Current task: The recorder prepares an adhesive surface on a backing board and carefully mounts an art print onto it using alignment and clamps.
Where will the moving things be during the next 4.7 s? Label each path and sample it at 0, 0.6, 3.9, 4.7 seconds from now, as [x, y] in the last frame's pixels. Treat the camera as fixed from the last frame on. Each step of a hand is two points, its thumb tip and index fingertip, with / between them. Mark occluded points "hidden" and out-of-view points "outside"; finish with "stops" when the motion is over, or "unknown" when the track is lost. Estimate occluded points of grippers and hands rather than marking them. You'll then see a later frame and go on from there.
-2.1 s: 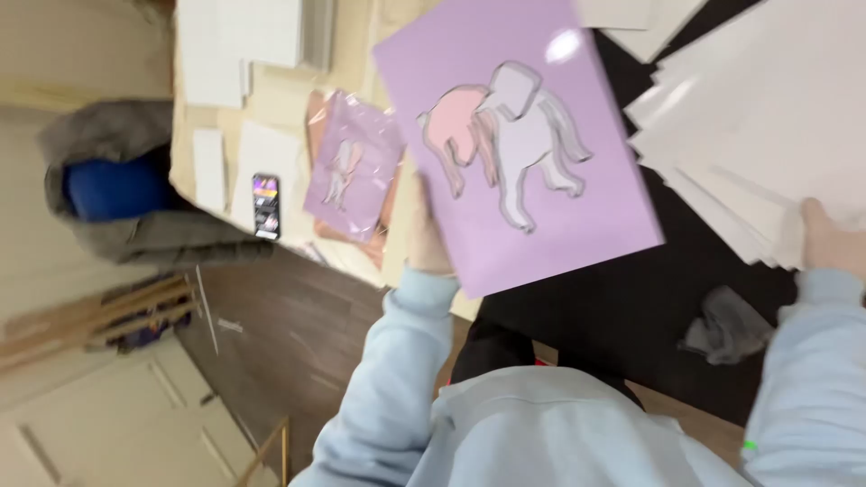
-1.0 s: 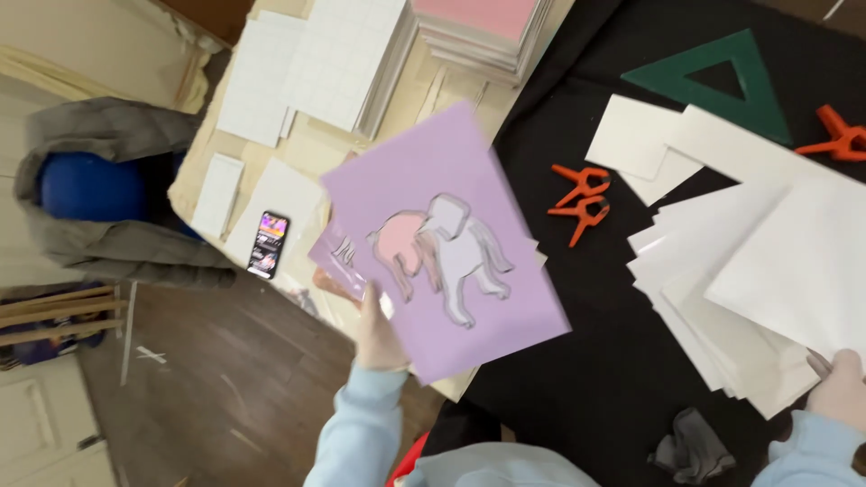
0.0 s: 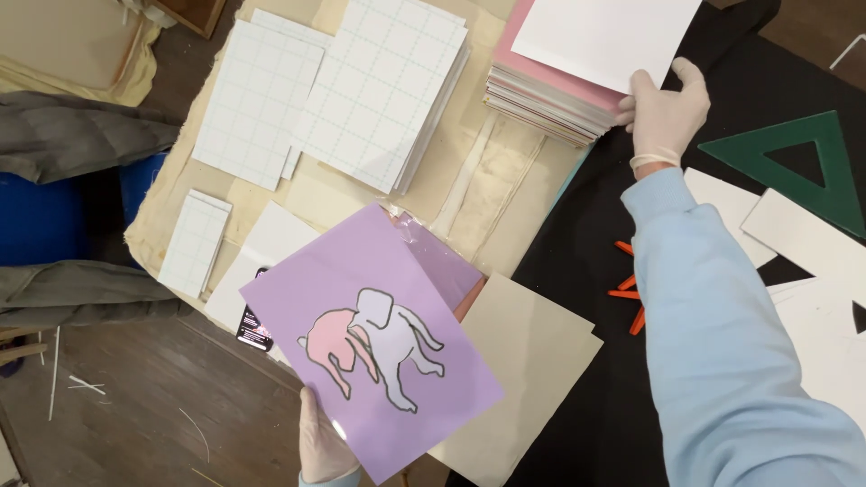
purple art print with two crouching figures: [372, 345] [392, 360] hidden hidden
glossy white sheet: [606, 30] [538, 73] hidden hidden
white backing board with green grid: [379, 89] [379, 89] [275, 64] [266, 51]
left hand: [306, 389]/[334, 358] [330, 406]/[330, 393] [331, 24]/[325, 28] [240, 108]/[244, 117]
right hand: [643, 76]/[669, 61] [574, 112]/[610, 83] outside [549, 285]/[538, 275]

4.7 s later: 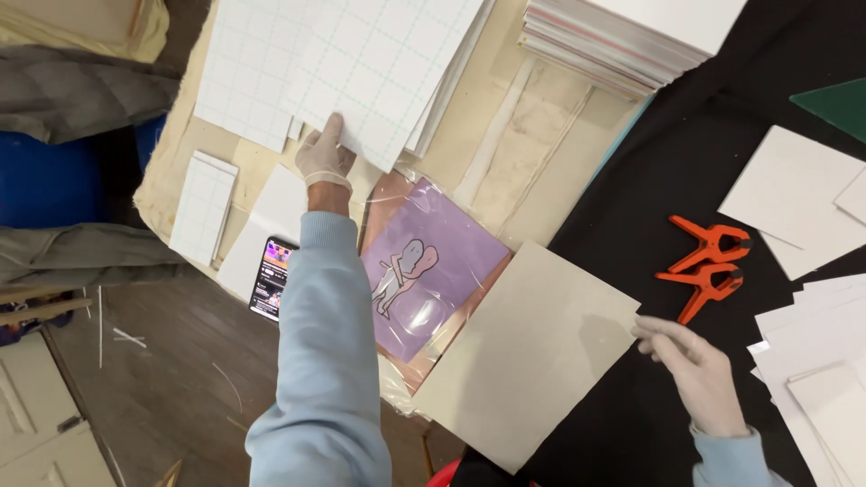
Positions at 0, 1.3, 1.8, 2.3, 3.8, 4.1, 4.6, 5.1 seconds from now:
white backing board with green grid: [379, 65] outside outside outside outside outside outside outside
left hand: [335, 116]/[334, 122] outside outside outside outside outside outside outside
right hand: [658, 337]/[641, 322] outside outside outside outside outside outside outside

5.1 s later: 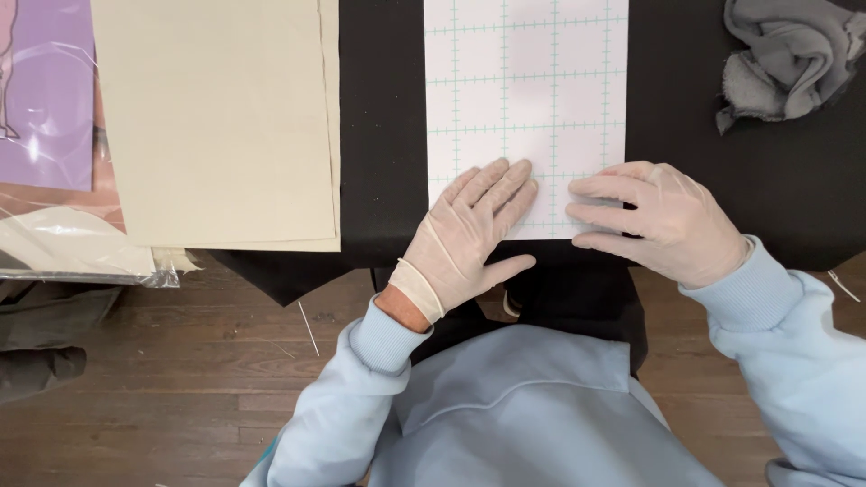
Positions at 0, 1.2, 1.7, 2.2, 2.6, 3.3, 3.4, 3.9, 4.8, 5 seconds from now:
left hand: [529, 260]/[529, 179] [520, 255]/[531, 182] [520, 258]/[532, 179] [520, 258]/[531, 177] [524, 249]/[529, 179] [511, 233]/[529, 187] [513, 230]/[529, 188] [511, 227]/[527, 190] [513, 274]/[527, 240] [527, 292]/[530, 243]
right hand: [582, 238]/[573, 209] [595, 236]/[587, 218] [592, 242]/[591, 228] [592, 225]/[595, 220] [591, 223]/[597, 220] [594, 230]/[601, 220] [594, 233]/[601, 221] [534, 310]/[541, 254] [525, 301]/[539, 230] [532, 300]/[543, 230]

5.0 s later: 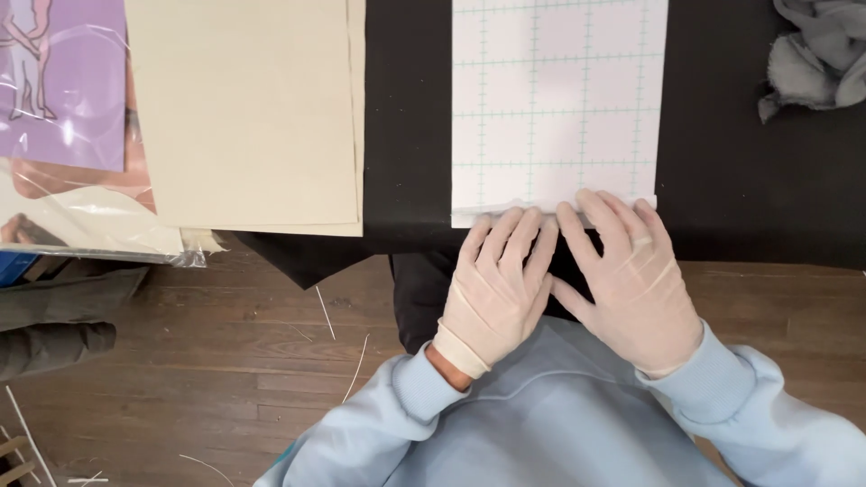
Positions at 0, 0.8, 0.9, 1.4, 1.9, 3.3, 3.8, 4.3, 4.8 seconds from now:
white backing board with green grid: [558, 84] [551, 89] [552, 89] [553, 89] [551, 94] [542, 98] [546, 100] [564, 93] [568, 92]
left hand: [548, 276]/[551, 224] [541, 274]/[543, 209] [542, 273]/[544, 208] [541, 273]/[544, 210] [539, 277]/[542, 213] [531, 276]/[527, 213] [538, 275]/[539, 213] [493, 258]/[493, 207] [456, 250]/[448, 195]
right hand: [553, 285]/[564, 211] [554, 283]/[563, 216] [555, 284]/[563, 217] [554, 282]/[562, 216] [556, 281]/[560, 217] [642, 267]/[654, 219] [580, 254]/[565, 223] [591, 256]/[580, 225] [592, 255]/[583, 221]

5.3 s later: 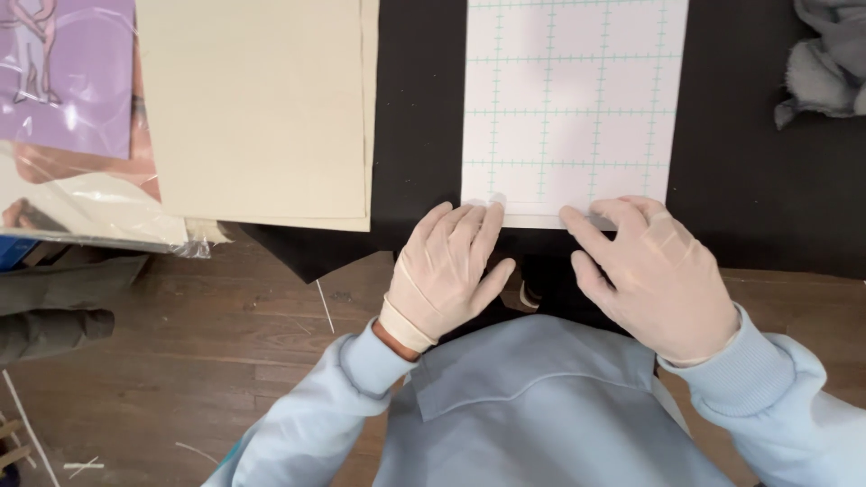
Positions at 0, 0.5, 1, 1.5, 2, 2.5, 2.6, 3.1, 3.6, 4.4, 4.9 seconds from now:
white backing board with green grid: [571, 84] [555, 78] [558, 80] [556, 77] [561, 95] outside [513, 42] [514, 103] [476, 122] [481, 145] [480, 138]
left hand: [508, 260]/[492, 203] [526, 258]/[509, 201] [513, 248]/[499, 201] [548, 310]/[552, 272] [555, 284]/[534, 232] outside outside outside [481, 283]/[496, 182] [441, 263]/[471, 221] [442, 251]/[468, 208]
right hand: [581, 256]/[571, 213] [566, 251]/[556, 207] [653, 251]/[645, 218] [695, 151]/[697, 100] outside [720, 110]/[676, 101] [631, 203]/[591, 187] [536, 261]/[503, 242] outside outside outside

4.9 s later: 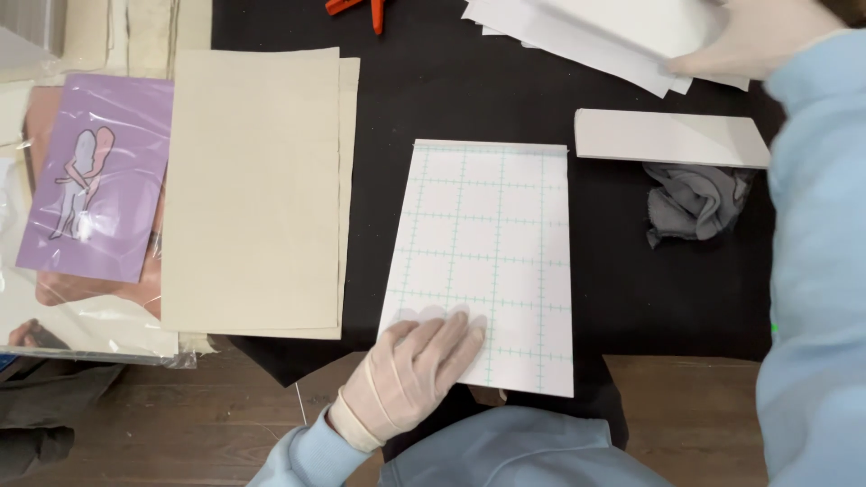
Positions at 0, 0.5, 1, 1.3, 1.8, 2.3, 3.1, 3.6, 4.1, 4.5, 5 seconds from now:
white backing board with green grid: [483, 260] [515, 242] [497, 275] [506, 289] [516, 285] [519, 279] [526, 283] [515, 288] [511, 294] [507, 293] [421, 315]
white foam board strip: [629, 24] [700, 325] [503, 388] [601, 374] [609, 376] [616, 372] [624, 373] [613, 376] [611, 376] [610, 372] [354, 389]
left hand: [450, 362]/[475, 326] [452, 332]/[476, 293] [471, 363]/[491, 331] [480, 401]/[489, 349] [482, 397]/[478, 333] [471, 391]/[473, 335] [462, 394]/[479, 341] [450, 393]/[469, 340] [450, 398]/[468, 345] [466, 400]/[464, 343] [308, 344]/[279, 308]
right hand: [678, 74]/[708, 5] [745, 380]/[736, 307] [594, 411]/[593, 342] [601, 404]/[599, 341] [606, 413]/[600, 356] [608, 403]/[598, 361] [615, 404]/[604, 366] [610, 402]/[602, 364] [606, 399]/[599, 364] [603, 403]/[592, 361] [611, 340]/[604, 303]

